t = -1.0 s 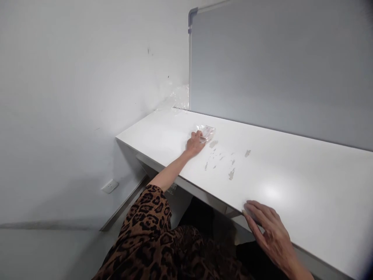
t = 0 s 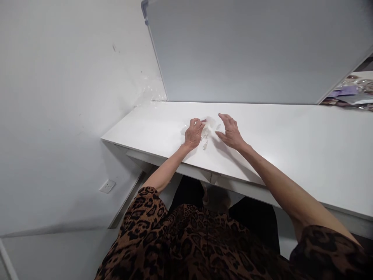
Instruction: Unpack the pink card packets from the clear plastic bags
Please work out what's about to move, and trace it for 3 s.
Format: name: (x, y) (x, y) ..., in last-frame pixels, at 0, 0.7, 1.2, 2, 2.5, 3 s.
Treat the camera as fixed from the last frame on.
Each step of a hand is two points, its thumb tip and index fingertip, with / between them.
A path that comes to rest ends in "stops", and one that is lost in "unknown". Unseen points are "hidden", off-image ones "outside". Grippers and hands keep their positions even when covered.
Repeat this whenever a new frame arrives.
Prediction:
clear plastic bag: (211, 127) (234, 123) (240, 134) (245, 141) (250, 144) (257, 145)
clear plastic bag: (192, 128) (203, 125) stops
pink card packet: hidden hidden (247, 120) (246, 128) (247, 129) (238, 130)
pink card packet: hidden hidden (250, 121) (249, 127) (250, 129) (238, 133)
left hand: (202, 124)/(203, 126) (223, 123)/(221, 119) (233, 116)/(227, 122) (235, 136)/(235, 136) (239, 128)/(234, 133) (237, 128)/(239, 127)
right hand: (213, 131)/(216, 116) (245, 116)/(245, 120) (255, 118)/(258, 119) (242, 129)/(248, 118) (249, 123)/(258, 126) (256, 117)/(260, 122)

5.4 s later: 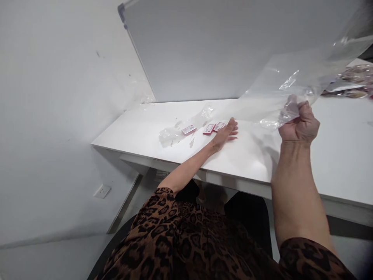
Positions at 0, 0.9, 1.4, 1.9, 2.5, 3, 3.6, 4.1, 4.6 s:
clear plastic bag: (288, 87) (217, 130) (129, 129) (128, 140) stops
clear plastic bag: (184, 128) (184, 128) (184, 128) (184, 128) (188, 122) (197, 135) (207, 134) (207, 133) (205, 131)
pink card packet: (189, 130) (189, 130) (189, 130) (189, 130) (190, 128) (201, 129) (208, 122) (209, 121) (208, 118)
left hand: (231, 117)/(240, 122) (187, 128)/(194, 126) (123, 140)/(122, 139) (140, 140)/(126, 132) (195, 138)/(192, 136) (187, 132)/(182, 125) (206, 118)/(210, 118) (202, 120)/(205, 119) (199, 115)/(202, 118)
right hand: (300, 106)/(303, 104) (241, 122)/(243, 123) (237, 127)/(237, 126) (218, 131)/(224, 122) (226, 127)/(236, 133) (204, 128)/(206, 127) (207, 125)/(214, 117) (205, 127)/(213, 119) (210, 120)/(211, 117)

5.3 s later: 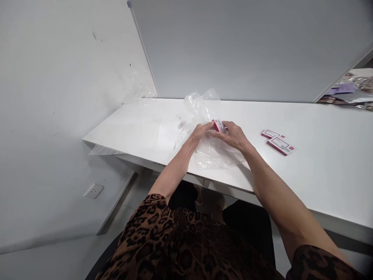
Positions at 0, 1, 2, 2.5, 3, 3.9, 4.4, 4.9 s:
clear plastic bag: (209, 134) (214, 133) (214, 132) (207, 112) (220, 122) (140, 138) (138, 138) (131, 135)
pink card packet: (219, 126) (232, 133) (247, 142) (256, 147) stops
left hand: (215, 120)/(217, 125) (209, 121)/(212, 124) (207, 121)/(210, 123) (190, 113)/(195, 108) (192, 120)/(191, 119) (124, 143)/(120, 143) (143, 153)/(134, 144) (171, 144)/(165, 135)
right hand: (209, 131)/(217, 130) (226, 129)/(235, 122) (239, 135)/(243, 135) (247, 104)/(234, 112) (231, 120)/(237, 116) (222, 129)/(223, 125) (241, 124)/(242, 119) (275, 139)/(285, 133)

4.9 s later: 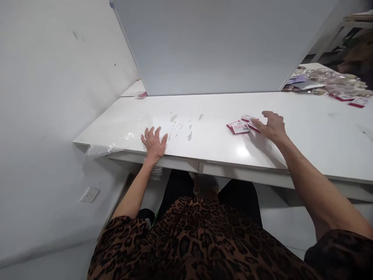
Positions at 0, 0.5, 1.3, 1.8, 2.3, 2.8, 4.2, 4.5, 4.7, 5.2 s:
pink card packet: (248, 119) (248, 119) (248, 119) (248, 119) (248, 119) (248, 119) (235, 128) (245, 126) (242, 126) hidden
pink card packet: (255, 126) (262, 124) (252, 119) (277, 124) (326, 100) hidden hidden hidden hidden hidden
left hand: (166, 135)/(159, 128) (185, 139)/(182, 133) (185, 139)/(183, 133) (184, 140)/(182, 134) (181, 140)/(179, 137) (180, 141)/(178, 138) (183, 139)/(184, 139) stops
right hand: (252, 122)/(259, 117) (264, 127)/(265, 124) (247, 124)/(254, 121) (275, 126)/(281, 127) (315, 104)/(323, 104) (300, 86)/(303, 82) (231, 137)/(233, 124) (243, 123)/(241, 119) (237, 128)/(239, 120) (235, 127)/(232, 120)

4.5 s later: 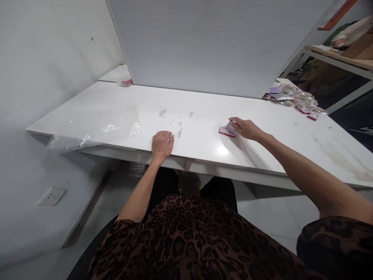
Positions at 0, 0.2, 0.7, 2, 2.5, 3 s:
pink card packet: (232, 128) (229, 127) hidden (288, 115) hidden hidden
pink card packet: (227, 132) (226, 132) hidden (288, 118) hidden hidden
right hand: (230, 125)/(228, 121) (225, 129)/(226, 121) (223, 128)/(220, 121) (283, 114)/(286, 122) (277, 97)/(275, 101) unknown

